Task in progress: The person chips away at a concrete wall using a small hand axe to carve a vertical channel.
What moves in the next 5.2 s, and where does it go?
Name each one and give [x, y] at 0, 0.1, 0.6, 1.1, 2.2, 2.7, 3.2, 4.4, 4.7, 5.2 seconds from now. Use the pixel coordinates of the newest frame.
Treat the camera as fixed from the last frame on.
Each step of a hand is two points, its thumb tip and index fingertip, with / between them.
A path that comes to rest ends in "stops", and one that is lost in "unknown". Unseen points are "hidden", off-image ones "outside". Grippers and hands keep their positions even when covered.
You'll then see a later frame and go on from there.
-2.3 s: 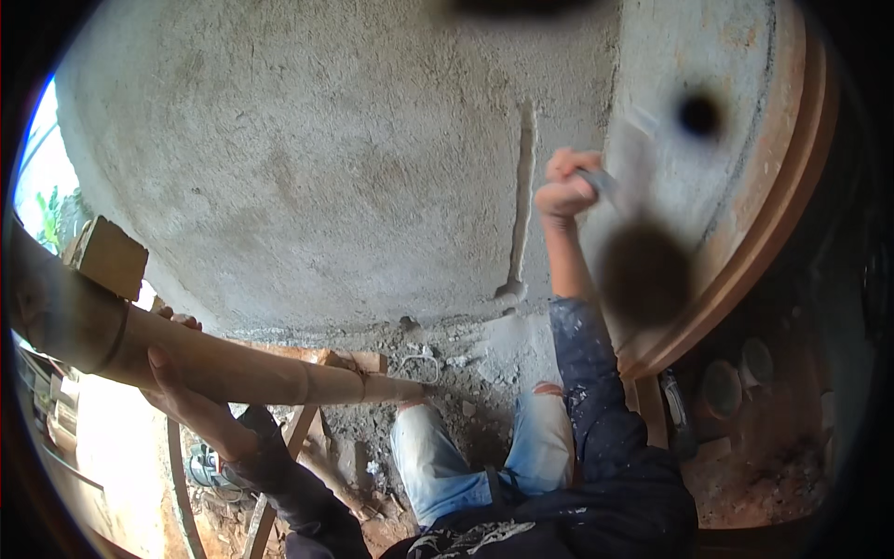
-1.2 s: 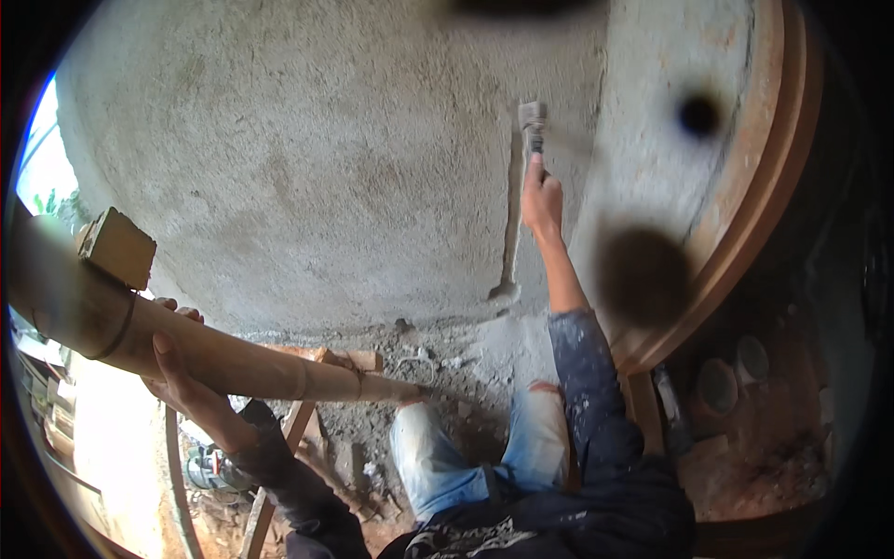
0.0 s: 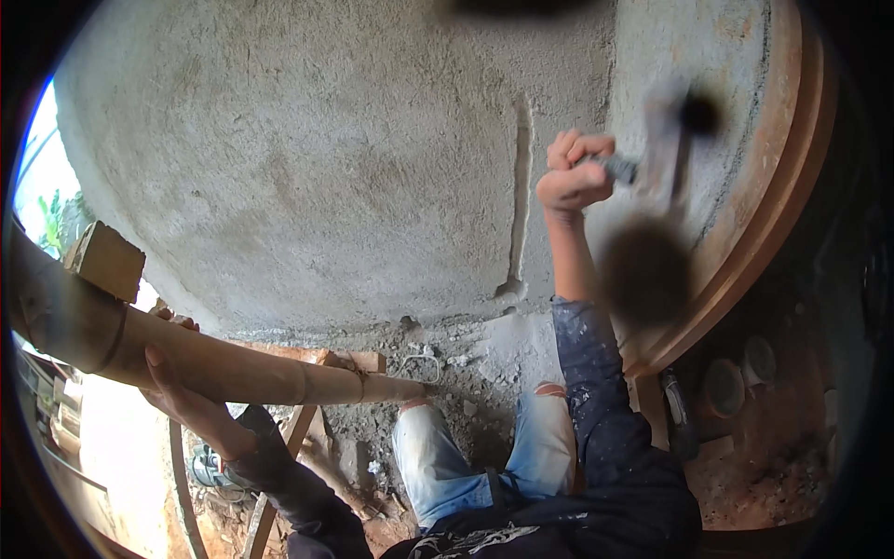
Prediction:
small hand axe: [648, 165] [559, 139] [531, 132] [532, 127] [565, 99] [573, 86] [550, 97] [513, 131] [470, 109] [458, 124]
left hand: [150, 337]/[155, 310] [149, 334]/[154, 306] [147, 338]/[149, 309] [148, 338]/[149, 309] [146, 343]/[149, 313] [146, 344]/[150, 314] [139, 347]/[146, 318] [143, 333]/[149, 307] [133, 323]/[148, 322] [144, 335]/[150, 311]
right hand: [587, 151]/[562, 160] [544, 155]/[539, 177] [536, 155]/[531, 180] [535, 147]/[530, 174] [558, 137]/[541, 167] [561, 127]/[548, 158] [523, 143]/[516, 157] [503, 158]/[507, 175] [479, 149]/[487, 155] [479, 148]/[488, 157]

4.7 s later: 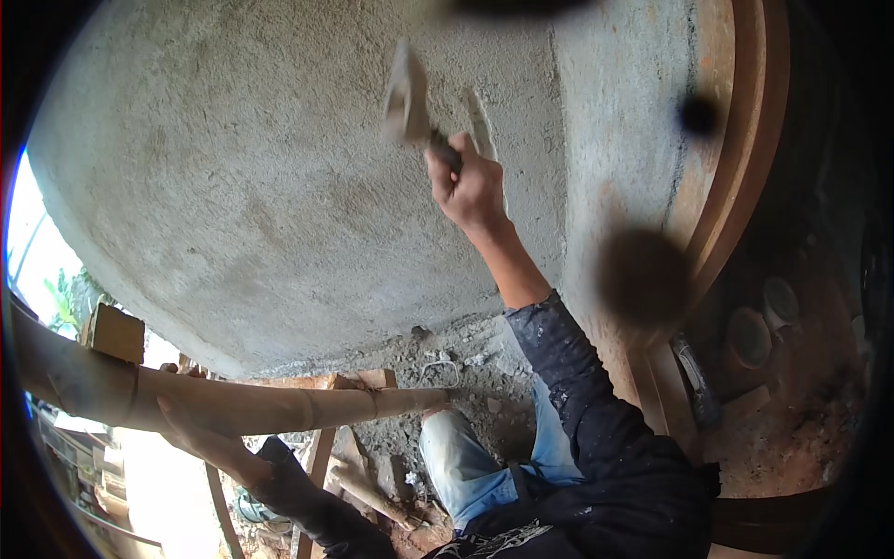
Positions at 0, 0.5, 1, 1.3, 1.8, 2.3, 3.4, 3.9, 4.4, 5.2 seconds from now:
small hand axe: [416, 117] [410, 134] [435, 152] [457, 110] [448, 121] [472, 126] [500, 120] [506, 114] [509, 122] [534, 142]
left hand: [153, 377]/[167, 373] [163, 384]/[166, 363] [157, 371]/[176, 368] [155, 383]/[162, 360] [156, 387]/[164, 370] [161, 386]/[167, 366] [161, 395]/[165, 367] [162, 396]/[168, 369] [148, 400]/[156, 369] [160, 396]/[165, 370]
right hand: [432, 154]/[445, 157] [433, 152]/[448, 158] [451, 148]/[460, 145] [456, 146]/[463, 165] [454, 160]/[462, 171] [479, 156]/[483, 175] [506, 139]/[509, 171] [507, 140]/[515, 172] [507, 146]/[508, 177] [499, 141]/[499, 150]

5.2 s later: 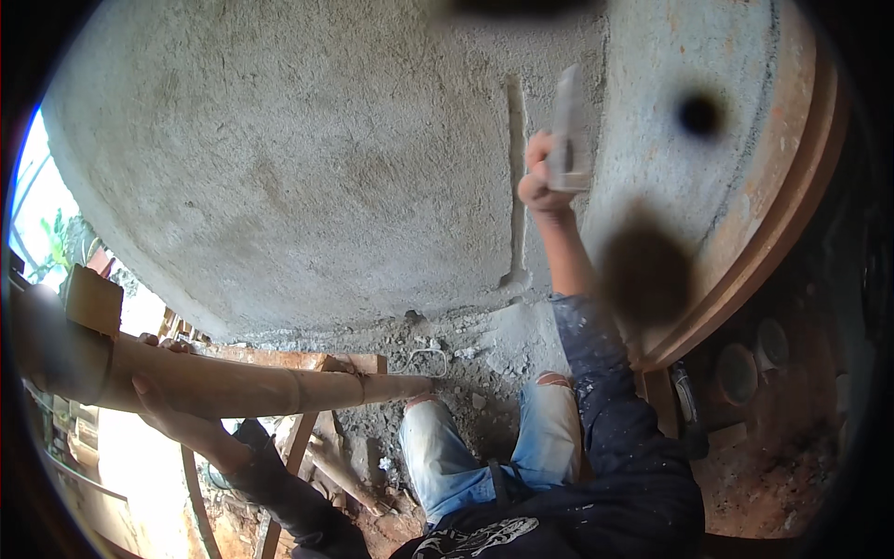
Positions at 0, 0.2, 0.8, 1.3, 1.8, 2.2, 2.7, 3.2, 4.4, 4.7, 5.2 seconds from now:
small hand axe: [567, 145] [513, 122] [473, 124] [456, 163] [501, 152] [480, 185] [513, 144] [571, 138] [611, 123] [549, 112] [562, 101]
right hand: [532, 138]/[528, 147] [504, 143]/[504, 162] [479, 149]/[487, 154] [468, 158]/[484, 158] [493, 152]/[505, 164] [488, 166]/[498, 169] [508, 159]/[508, 178] [551, 154]/[535, 170] [586, 132]/[552, 142] [541, 128]/[533, 160] [549, 130]/[534, 156]

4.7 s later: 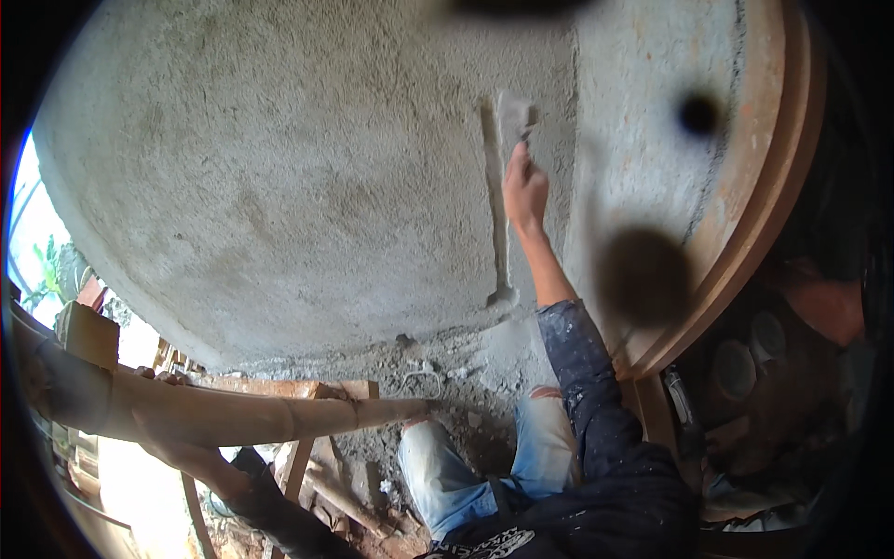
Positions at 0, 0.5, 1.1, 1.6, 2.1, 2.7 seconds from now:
small hand axe: [524, 124] [536, 113] [541, 148] [490, 132] [473, 135] [489, 142]
left hand: [128, 408]/[135, 373] [122, 415]/[127, 382] [128, 407]/[133, 372] [129, 407]/[134, 372] [111, 378]/[131, 364] [129, 399]/[135, 369]
right hand: [516, 142]/[509, 175] [524, 143]/[510, 170] [516, 146]/[511, 160] [490, 152]/[497, 162] [462, 152]/[473, 166] [480, 157]/[486, 182]

